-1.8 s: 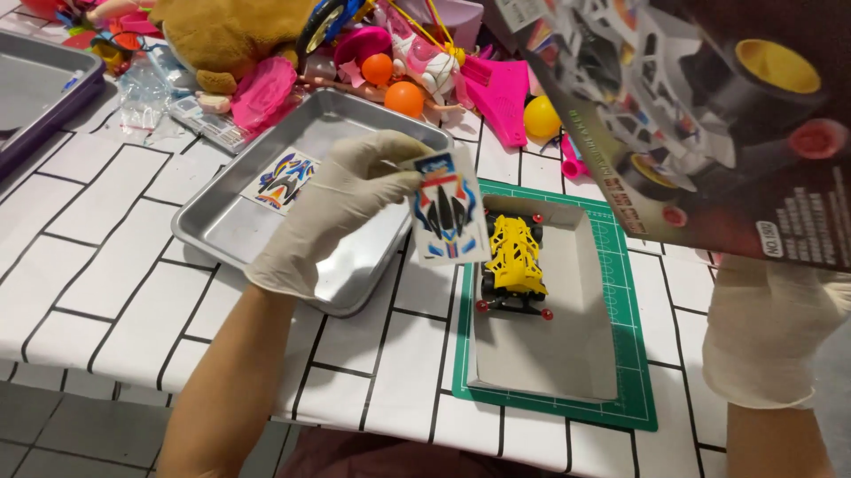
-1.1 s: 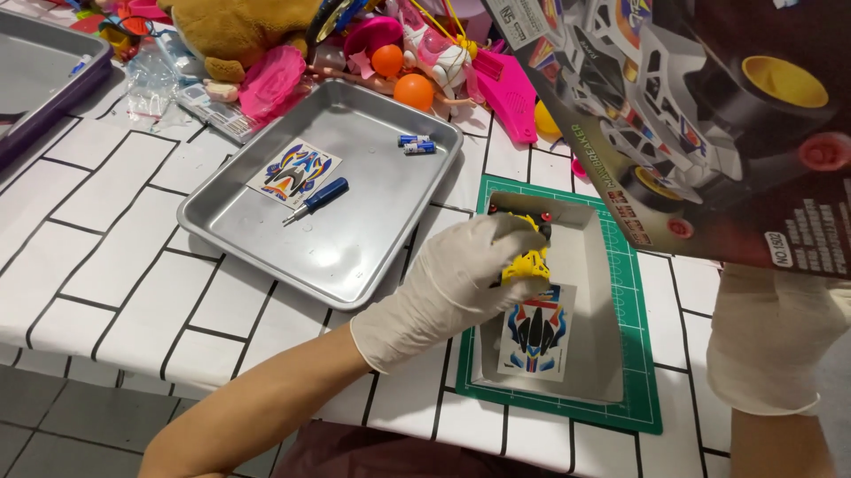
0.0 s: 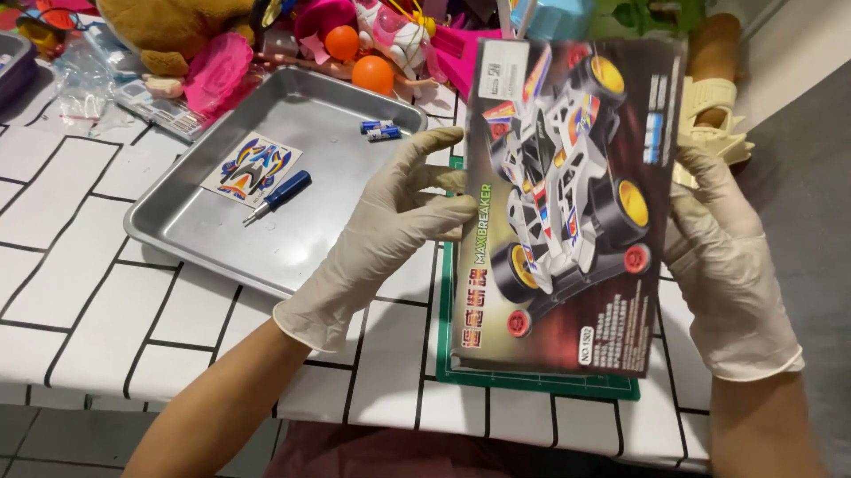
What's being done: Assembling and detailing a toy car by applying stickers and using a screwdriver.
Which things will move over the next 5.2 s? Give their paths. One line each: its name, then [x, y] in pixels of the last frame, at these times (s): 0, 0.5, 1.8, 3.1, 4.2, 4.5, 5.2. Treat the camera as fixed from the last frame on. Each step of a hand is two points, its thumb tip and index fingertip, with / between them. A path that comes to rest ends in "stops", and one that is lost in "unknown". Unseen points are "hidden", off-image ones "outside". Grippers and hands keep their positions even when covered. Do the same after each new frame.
printed toy car box lid: [565, 206] [548, 259] [538, 260] [539, 262] [538, 269] [535, 283] [541, 250]
left hand: [473, 206]/[463, 137] [488, 249]/[471, 169] [481, 240]/[465, 180] [522, 161]/[490, 173] [622, 179]/[588, 188] [619, 206]/[576, 207] [597, 429]/[640, 333]
right hand: [676, 195]/[675, 134] [617, 232]/[608, 180] [592, 230]/[584, 192] [597, 233]/[587, 188] [601, 230]/[597, 178] [600, 237]/[596, 184] [586, 270]/[587, 186]

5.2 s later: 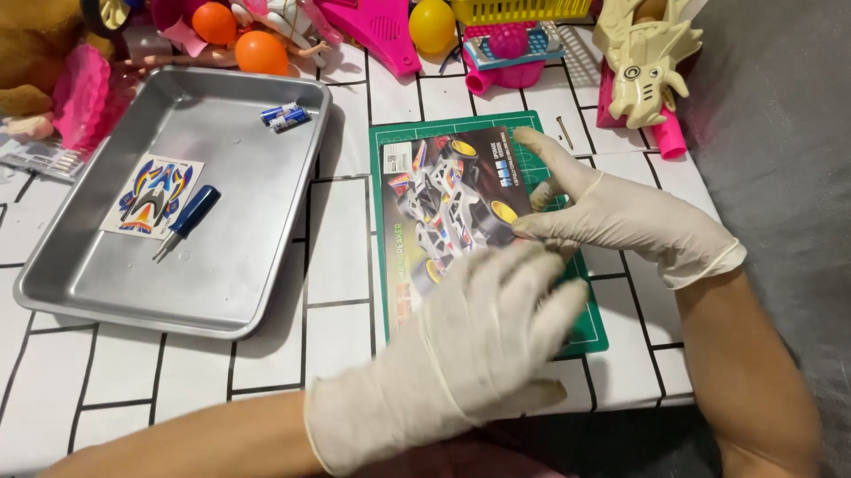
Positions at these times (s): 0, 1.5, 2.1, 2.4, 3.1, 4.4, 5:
printed toy car box lid: [459, 219] [457, 217] [446, 215] [443, 212] [449, 204] [436, 204] [430, 201]
left hand: [547, 399]/[567, 295] [519, 295]/[520, 287] [497, 291]/[505, 283] [500, 293]/[498, 291] [469, 326]/[457, 266] [451, 305]/[417, 225] [439, 281]/[421, 246]
right hand: [512, 230]/[507, 130] [510, 221]/[507, 137] [500, 226]/[496, 142] [497, 228]/[496, 141] [518, 314]/[475, 251] [443, 318]/[445, 286] [443, 305]/[445, 287]

